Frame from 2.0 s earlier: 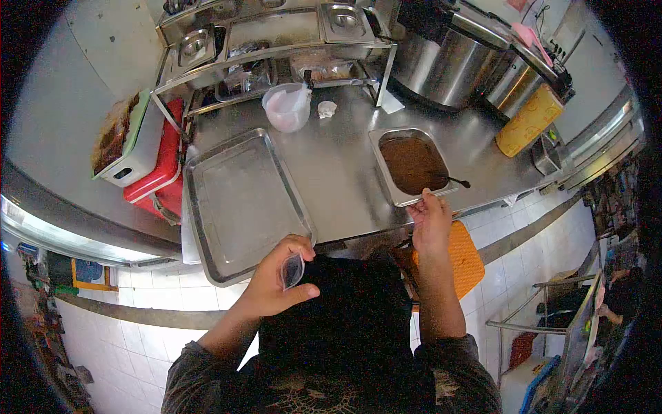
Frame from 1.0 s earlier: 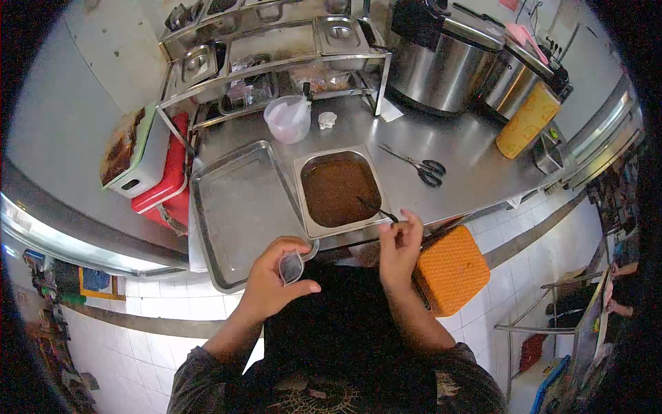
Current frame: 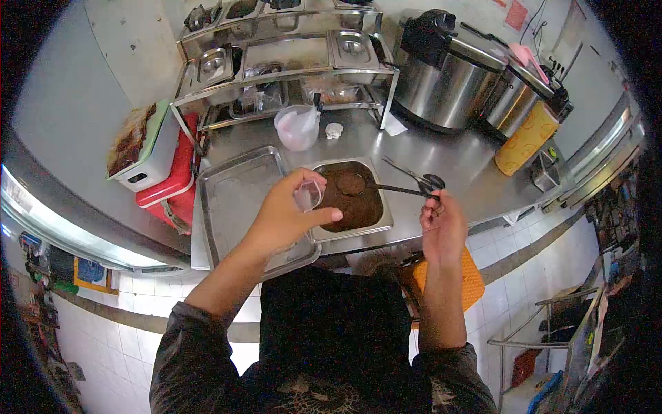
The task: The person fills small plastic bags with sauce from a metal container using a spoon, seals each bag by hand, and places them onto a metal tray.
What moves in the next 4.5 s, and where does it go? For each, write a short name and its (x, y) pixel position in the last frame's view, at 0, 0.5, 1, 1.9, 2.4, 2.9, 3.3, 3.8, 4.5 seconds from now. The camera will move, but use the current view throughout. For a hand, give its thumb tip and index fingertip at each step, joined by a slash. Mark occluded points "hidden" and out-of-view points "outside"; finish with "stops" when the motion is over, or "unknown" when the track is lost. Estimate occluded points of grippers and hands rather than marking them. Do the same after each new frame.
black long-handled spoon: (391, 188) (402, 178) (403, 167) (393, 169) (381, 180) (391, 166) (375, 212) stops
small clear plastic bag: (307, 196) (326, 179) (339, 178) (338, 175) (333, 174) (331, 177) (319, 189) (345, 249) (328, 253)
left hand: (337, 218)/(324, 186) (351, 200)/(331, 173) (367, 196)/(348, 176) (363, 178)/(353, 167) (358, 176)/(347, 171) (350, 177)/(346, 171) (320, 213)/(331, 153) (329, 264)/(339, 237) (304, 259)/(305, 255)
right hand: (448, 192)/(439, 194) (461, 191)/(452, 192) (470, 183)/(460, 181) (453, 195)/(445, 188) (439, 209)/(431, 202) (455, 194)/(443, 189) (406, 207)/(420, 191) (347, 254)/(348, 247) (322, 252)/(324, 248)

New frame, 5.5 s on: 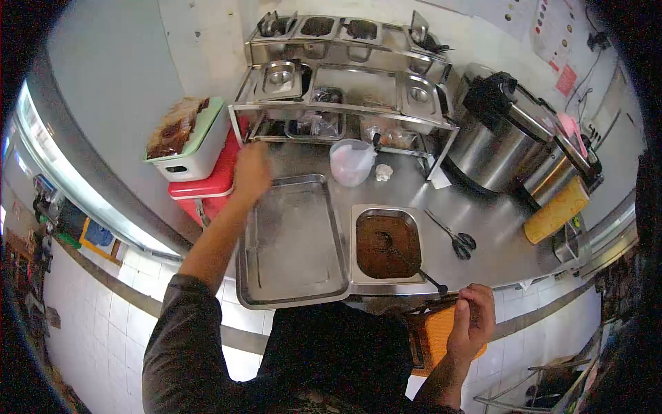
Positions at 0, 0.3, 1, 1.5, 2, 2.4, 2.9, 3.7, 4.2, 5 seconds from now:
small clear plastic bag: (272, 212) (249, 190) stops
small clear plastic bag: hidden hidden (354, 185) (355, 332) (358, 353) (362, 342) (357, 340) (354, 330) (341, 327) (329, 299)
left hand: (270, 162)/(268, 151) (364, 163)/(359, 157) (344, 172)/(344, 175) (344, 339)/(347, 326) (350, 355)/(353, 349) (350, 358)/(350, 357) (349, 353)/(343, 348) (351, 345)/(365, 313) (353, 336)/(359, 323) (354, 317)/(348, 297)
right hand: (461, 300)/(463, 295) (462, 306)/(462, 304) (429, 320)/(436, 305) (357, 335)/(366, 323) (357, 362)/(366, 348) (361, 357)/(355, 349) (359, 357)/(354, 352) (364, 347)/(359, 338) (363, 347)/(362, 335) (438, 282)/(439, 272)

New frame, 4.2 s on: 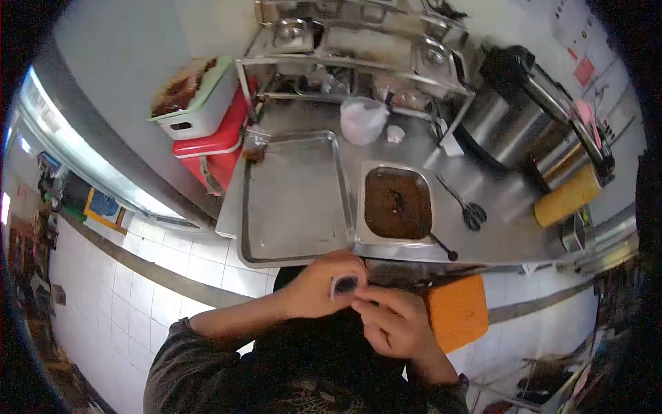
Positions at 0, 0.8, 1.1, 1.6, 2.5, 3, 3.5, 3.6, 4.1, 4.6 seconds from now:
black long-handled spoon: (425, 230) (425, 227) (425, 225) (423, 223) (472, 195) (463, 197) (456, 200) (455, 200) (449, 205) (445, 208)
small clear plastic bag: (344, 287) (335, 254) (333, 247) (345, 227) (404, 187) (400, 188) (401, 182) (401, 181) (395, 182) (382, 181)
left hand: (357, 299)/(365, 285) (360, 277)/(354, 254) (359, 269)/(347, 247) (367, 246)/(354, 216) (429, 213)/(412, 185) (426, 202)/(421, 178) (421, 194)/(416, 179) (422, 192)/(416, 178) (419, 194)/(413, 180) (402, 194)/(403, 181)
right hand: (367, 310)/(367, 296) (449, 247)/(451, 237) (446, 233)/(444, 231) (470, 238)/(462, 238) (525, 231)/(515, 226) (517, 230)/(505, 224) (501, 242)/(495, 234) (497, 246)/(493, 238) (492, 243)/(486, 234) (489, 235)/(481, 230)

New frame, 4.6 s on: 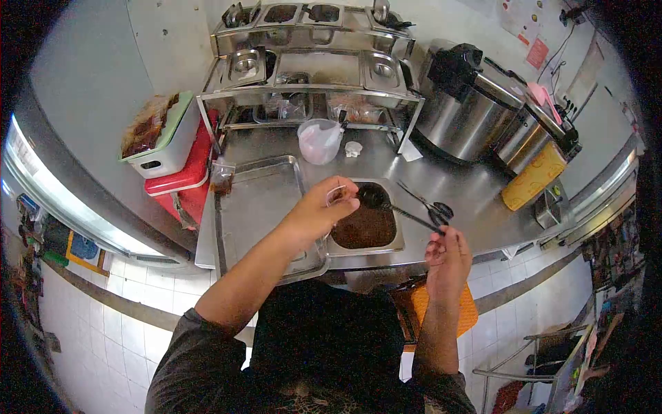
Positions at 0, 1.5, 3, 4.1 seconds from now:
black long-handled spoon: (403, 212) (390, 238) stops
small clear plastic bag: (338, 197) (285, 237) (224, 173) (224, 173)
left hand: (359, 205)/(359, 194) (283, 221)/(283, 221) (315, 143)/(311, 129) (363, 275)/(356, 265)
right hand: (451, 229)/(443, 226) (379, 267)/(388, 248) (438, 259)/(436, 257) (378, 293)/(386, 269)

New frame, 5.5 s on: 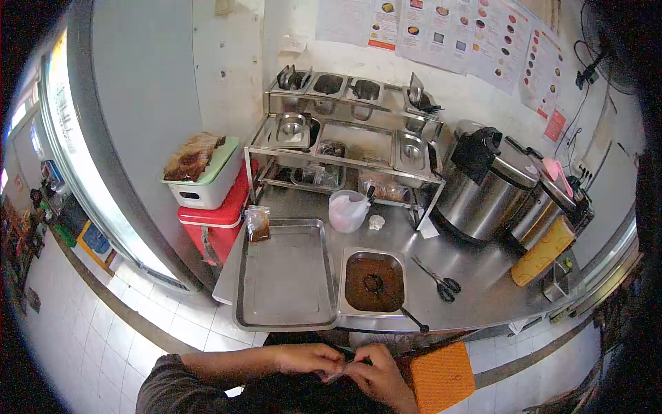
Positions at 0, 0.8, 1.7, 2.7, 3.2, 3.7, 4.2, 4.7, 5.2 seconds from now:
black long-handled spoon: (398, 306) (398, 306) (398, 306) (400, 308) (410, 294) (433, 280) (429, 269) (424, 268) (411, 278)
small clear plastic bag: (335, 373) (340, 352) (332, 340) (315, 314) (336, 285) (370, 270) (381, 268) (378, 263) (374, 259)
left hand: (342, 370)/(335, 380) (327, 356)/(325, 347) (348, 353)/(351, 342) (338, 330)/(329, 311) (357, 304)/(347, 281) (389, 290)/(377, 270) (405, 277)/(398, 263) (401, 270)/(389, 264) (395, 268)/(385, 261)
right hand: (349, 376)/(346, 370) (346, 375)/(340, 366) (345, 353)/(346, 351) (414, 308)/(407, 310) (449, 309)/(444, 306) (473, 303)/(465, 298) (477, 291)/(467, 287) (460, 299)/(456, 291) (436, 310)/(435, 302)

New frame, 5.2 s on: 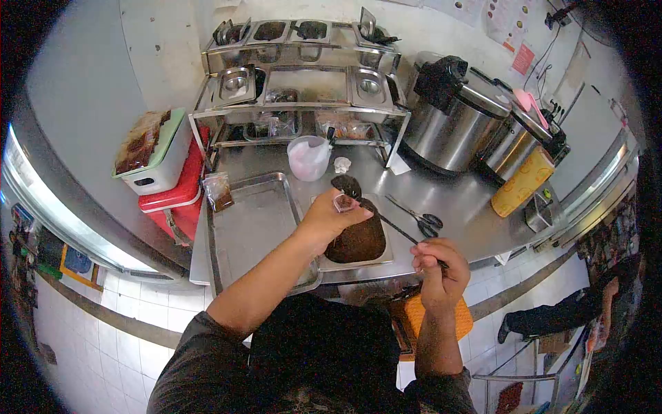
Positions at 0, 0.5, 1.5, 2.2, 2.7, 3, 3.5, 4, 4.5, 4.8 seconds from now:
black long-handled spoon: (390, 224) (390, 214) (377, 249) stops
small clear plastic bag: (344, 206) (342, 211) (356, 271) (346, 274) (317, 275) (236, 213) (219, 195) stops
small clear plastic bag: hidden hidden hidden hidden hidden hidden hidden (310, 147) (377, 279) (364, 313)
left hand: (370, 212)/(357, 206) (368, 219)/(357, 206) (361, 269)/(364, 247) (338, 273)/(338, 272) (304, 261)/(306, 259) (232, 202)/(233, 204) (295, 161)/(291, 148) (308, 143)/(302, 144) (359, 267)/(347, 245) (351, 316)/(352, 293)
right hand: (424, 256)/(421, 247) (439, 239)/(431, 233) (369, 268)/(370, 260) (357, 271)/(358, 267) (325, 269)/(325, 255) (377, 271)/(398, 240) (438, 270)/(438, 260) (455, 291)/(457, 285) (384, 321)/(382, 295) (373, 314)/(368, 312)

